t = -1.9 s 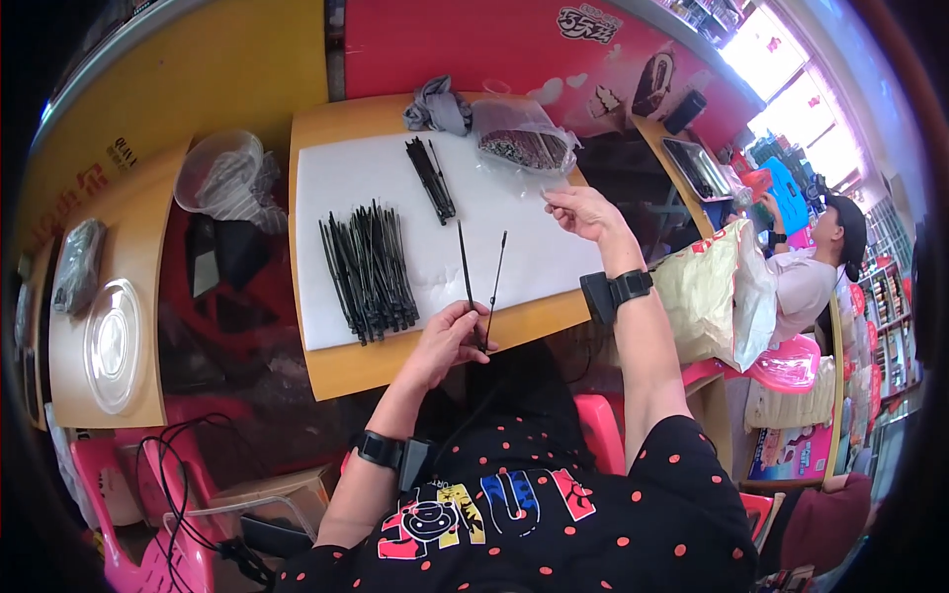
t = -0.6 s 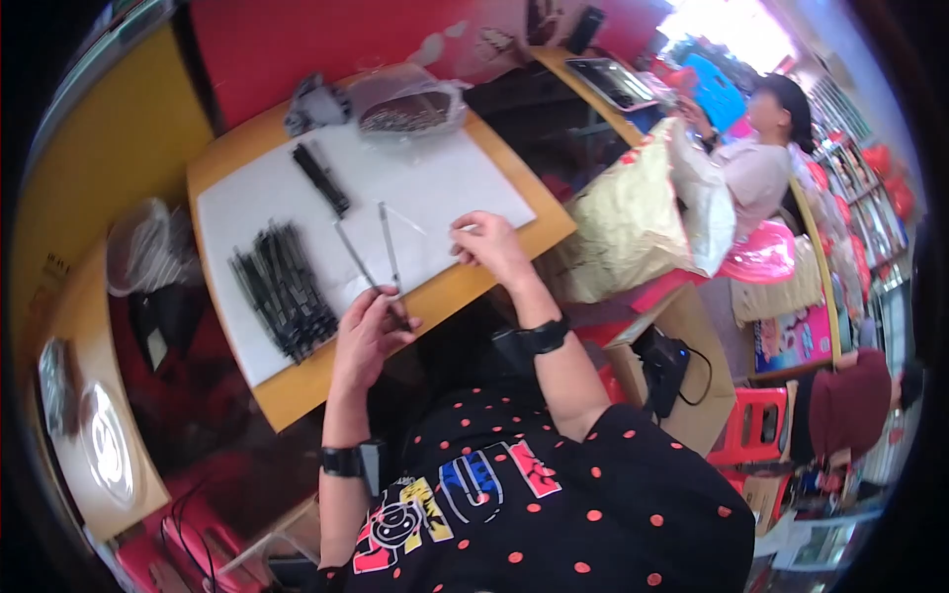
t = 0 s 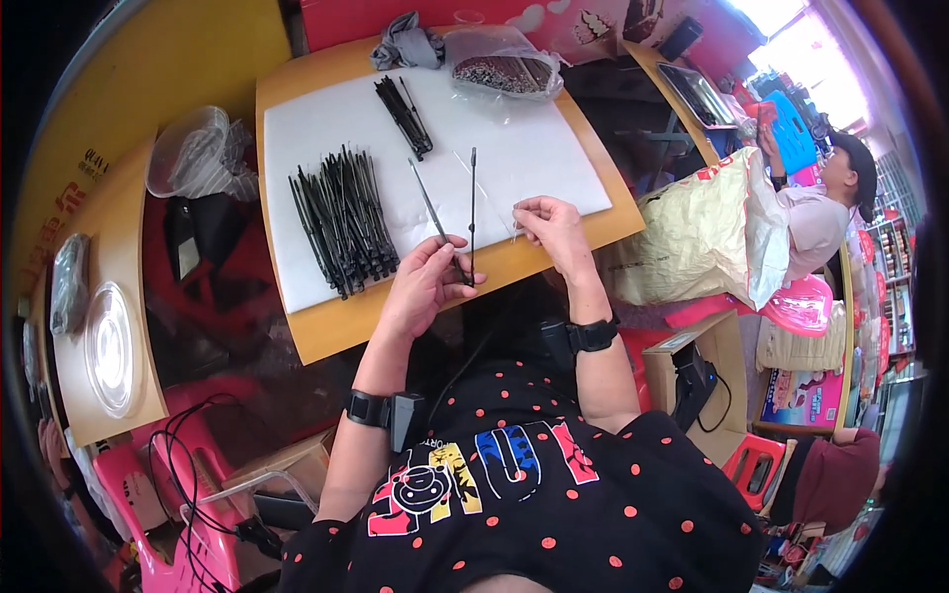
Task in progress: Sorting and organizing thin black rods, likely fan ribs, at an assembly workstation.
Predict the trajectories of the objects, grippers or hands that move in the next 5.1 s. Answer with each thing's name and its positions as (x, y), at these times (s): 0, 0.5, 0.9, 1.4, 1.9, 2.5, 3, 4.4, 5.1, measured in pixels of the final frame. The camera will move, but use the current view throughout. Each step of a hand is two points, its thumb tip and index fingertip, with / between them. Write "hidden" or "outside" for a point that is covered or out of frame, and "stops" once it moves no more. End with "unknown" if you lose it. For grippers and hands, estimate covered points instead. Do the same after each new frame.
black hinged rib: (437, 222) (437, 224) (435, 223) (450, 224) (447, 221) (459, 225) (464, 223) (450, 227) (471, 225)
thin silver wires: (489, 200) (486, 194) (482, 195) (478, 195) (480, 198) (479, 193) (485, 197) (472, 189) (490, 207)
left hand: (447, 242)/(463, 243) (449, 243)/(463, 242) (449, 244)/(462, 242) (453, 243)/(468, 244) (448, 241)/(465, 240) (458, 245)/(475, 245) (463, 246)/(480, 248) (471, 268)/(470, 270) (484, 273)/(485, 274)
right hand: (517, 211)/(516, 212) (522, 204)/(523, 206) (514, 207)/(513, 207) (497, 235)/(495, 231) (497, 237)/(497, 234) (499, 242)/(499, 239) (495, 245)/(494, 242) (486, 245)/(484, 237) (508, 240)/(496, 236)

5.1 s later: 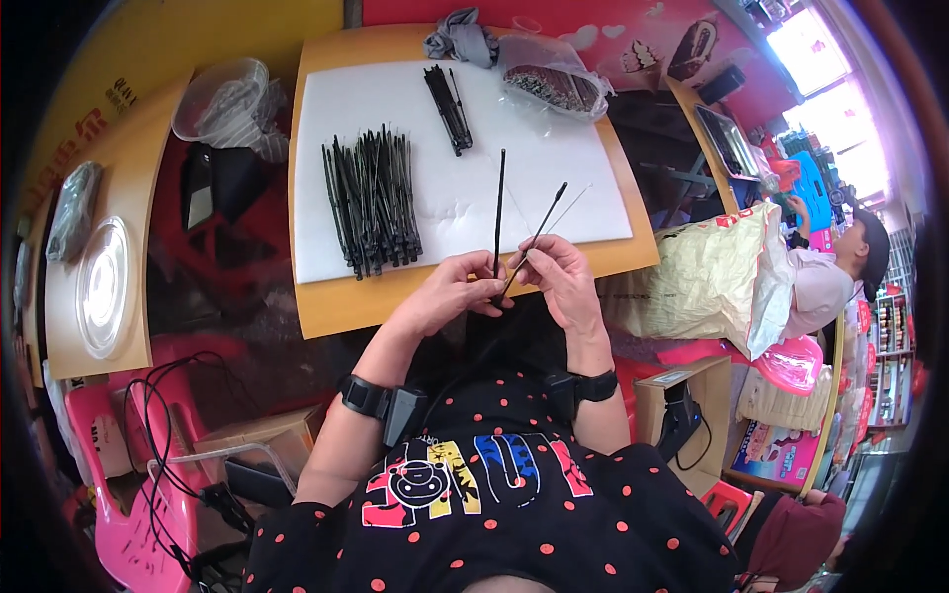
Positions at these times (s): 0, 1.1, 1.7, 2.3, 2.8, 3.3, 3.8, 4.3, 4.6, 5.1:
black hinged rib: (498, 230) (513, 240) (517, 221) (422, 212) hidden hidden hidden hidden hidden hidden
black hinged rib: hidden hidden hidden hidden (452, 110) (450, 110) (481, 78) (501, 210) (467, 224) (473, 217)
thin silver wires: (520, 215) (510, 198) (495, 185) hidden hidden hidden (487, 169) (509, 192) (512, 197) (508, 184)
left hand: (504, 280)/(503, 280) (511, 293)/(517, 291) (502, 304)/(506, 291) (516, 345)/(518, 349) (516, 332)/(516, 341) (508, 318)/(506, 329) (503, 305)/(502, 317) (488, 242)/(500, 247) (477, 244)/(484, 249) (485, 246)/(489, 249)
right hand: (533, 251)/(521, 245) (527, 253)/(531, 243) (509, 237)/(517, 206) (419, 180)/(433, 179) (453, 131)/(469, 123) (449, 128)/(465, 134) (482, 114)/(481, 121) (520, 251)/(515, 244) (533, 235)/(528, 231) (521, 218)/(529, 218)

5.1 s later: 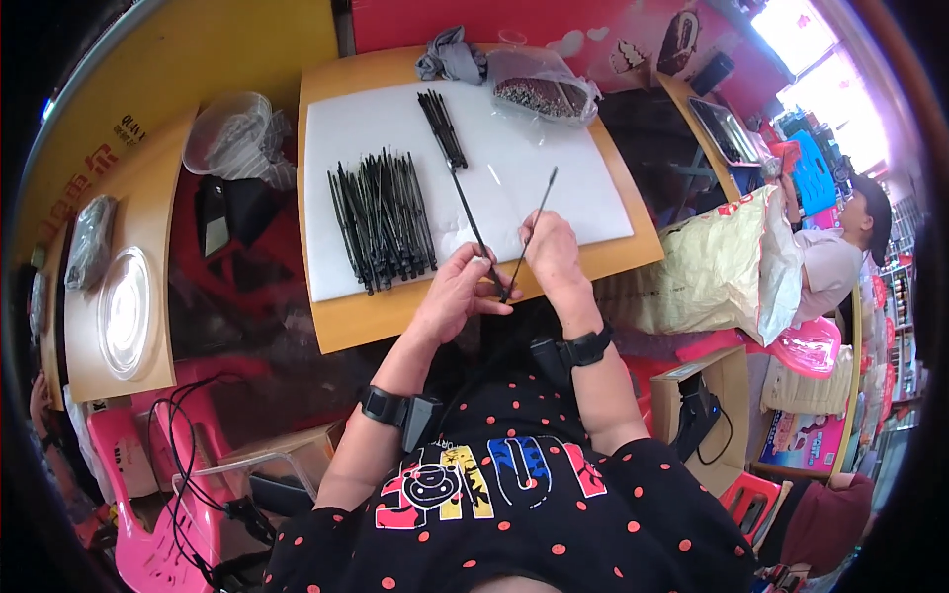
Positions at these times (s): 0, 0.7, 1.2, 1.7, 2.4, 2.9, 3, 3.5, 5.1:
black hinged rib: (474, 230) (496, 244) (490, 240) (492, 236) (505, 232) (504, 234) (505, 233) (507, 237) (498, 250)
thin silver wires: (507, 196) (542, 232) (556, 227) (532, 251) (554, 233) (551, 232) (551, 233) (556, 234) hidden
left hand: (487, 256)/(492, 259) (499, 269)/(507, 275) (491, 262)/(505, 270) (493, 260)/(507, 268) (511, 282)/(512, 281) (511, 283)/(511, 283) (513, 283)/(512, 283) (513, 286)/(512, 287) (506, 297)/(512, 284)
right hand: (523, 227)/(530, 227) (531, 235)/(532, 227) (533, 255)/(534, 250) (532, 259)/(531, 254) (537, 256)/(537, 248) (543, 256)/(537, 248) (543, 255)/(538, 248) (543, 256)/(538, 250) (515, 260)/(518, 255)

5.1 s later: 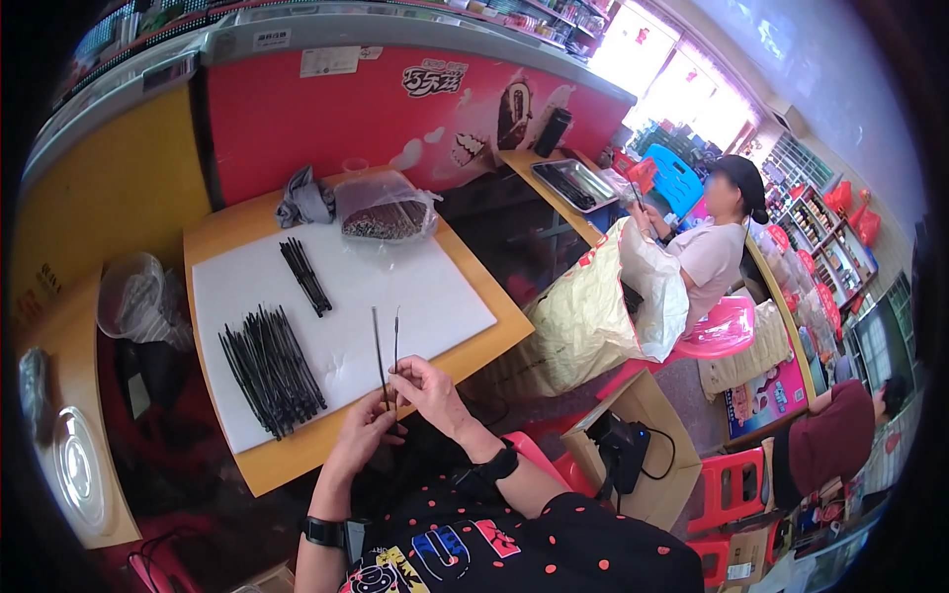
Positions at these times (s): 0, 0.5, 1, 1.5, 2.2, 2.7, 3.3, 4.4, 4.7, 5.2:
black hinged rib: (381, 371) (392, 329) (316, 349) (323, 353) hidden hidden hidden hidden hidden hidden
black hinged rib: hidden hidden hidden hidden hidden hidden hidden (339, 282) (367, 352) (359, 365)
thin silver wire: hidden hidden hidden hidden hidden (407, 211) (406, 314) (350, 306) (392, 324) (390, 349)
left hand: (395, 411)/(399, 398) (400, 400)/(404, 387) (427, 443)/(433, 437) (424, 440)/(429, 443) (419, 434)/(425, 440) unknown
right hand: (392, 377)/(394, 372) (378, 349)/(381, 346) (294, 340)/(300, 343) (321, 296)/(322, 276) (410, 215)/(418, 215) (419, 206)/(427, 211) (435, 334)/(441, 338) (359, 300)/(365, 307) (393, 365)/(390, 375) (388, 390)/(388, 397)

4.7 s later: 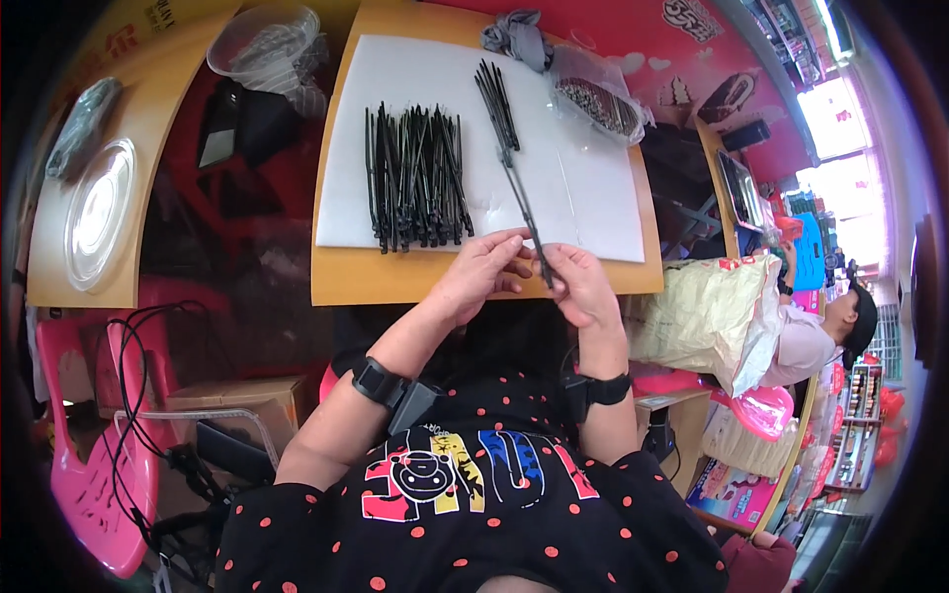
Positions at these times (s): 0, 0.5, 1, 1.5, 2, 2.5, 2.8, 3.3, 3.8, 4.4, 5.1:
black hinged rib: (526, 215) (515, 223) (527, 218) (559, 242) (544, 235) (529, 228) stops
thin silver wire: (571, 205) (555, 227) (558, 186) (573, 245) (585, 235) (567, 252) (575, 243) (561, 250) (564, 244) (564, 242) (555, 246)
left hand: (519, 239)/(535, 240) (522, 251)/(521, 261) (521, 254)/(522, 261) (530, 276)/(528, 284) (526, 269)/(523, 280) (518, 254)/(527, 269) (518, 252)/(527, 264) (521, 251)/(529, 258) stops
right hand: (546, 244)/(535, 251) (529, 265)/(522, 271) (571, 215)/(577, 218) (563, 249)/(564, 244) (563, 251)/(561, 249) (553, 260)/(552, 253) (559, 257)/(558, 251) (553, 260)/(549, 256) stops

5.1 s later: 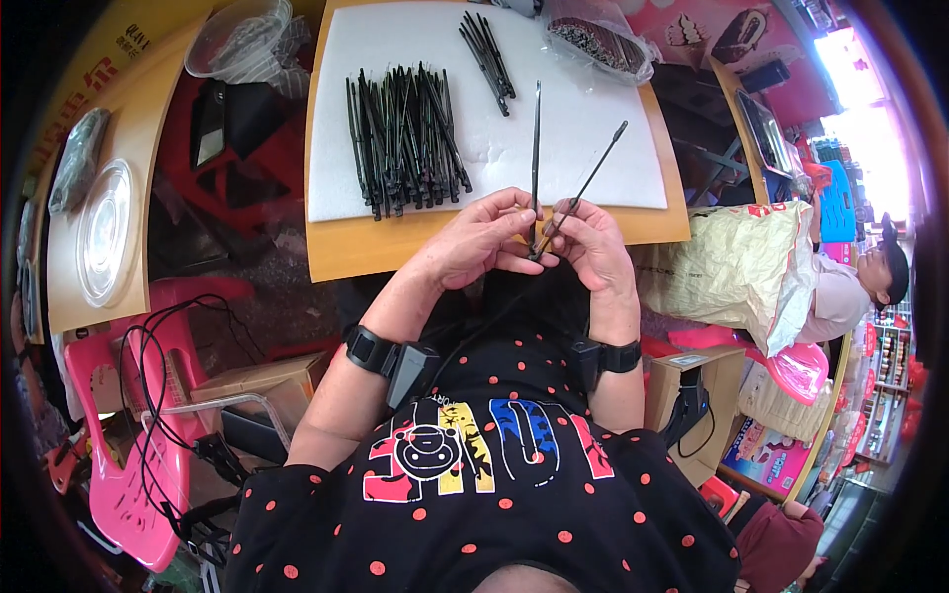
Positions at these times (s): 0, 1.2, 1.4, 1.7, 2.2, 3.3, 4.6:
black hinged rib: (535, 170) (531, 168) (526, 172) (533, 176) (544, 184) (521, 136) hidden
thin silver wire: (565, 196) (571, 195) (567, 193) (596, 176) (580, 196) hidden hidden
left hand: (528, 207)/(541, 213) (534, 226)/(533, 226) (533, 226)/(531, 225) (536, 231)/(536, 231) (540, 240)/(538, 240) (538, 208)/(534, 218) (540, 264)/(535, 272)
right hand: (559, 215)/(556, 208) (569, 205)/(561, 196) (569, 204)/(562, 194) (573, 206)/(570, 194) (572, 202)/(573, 196) (511, 154)/(522, 117) (521, 86)/(526, 92)

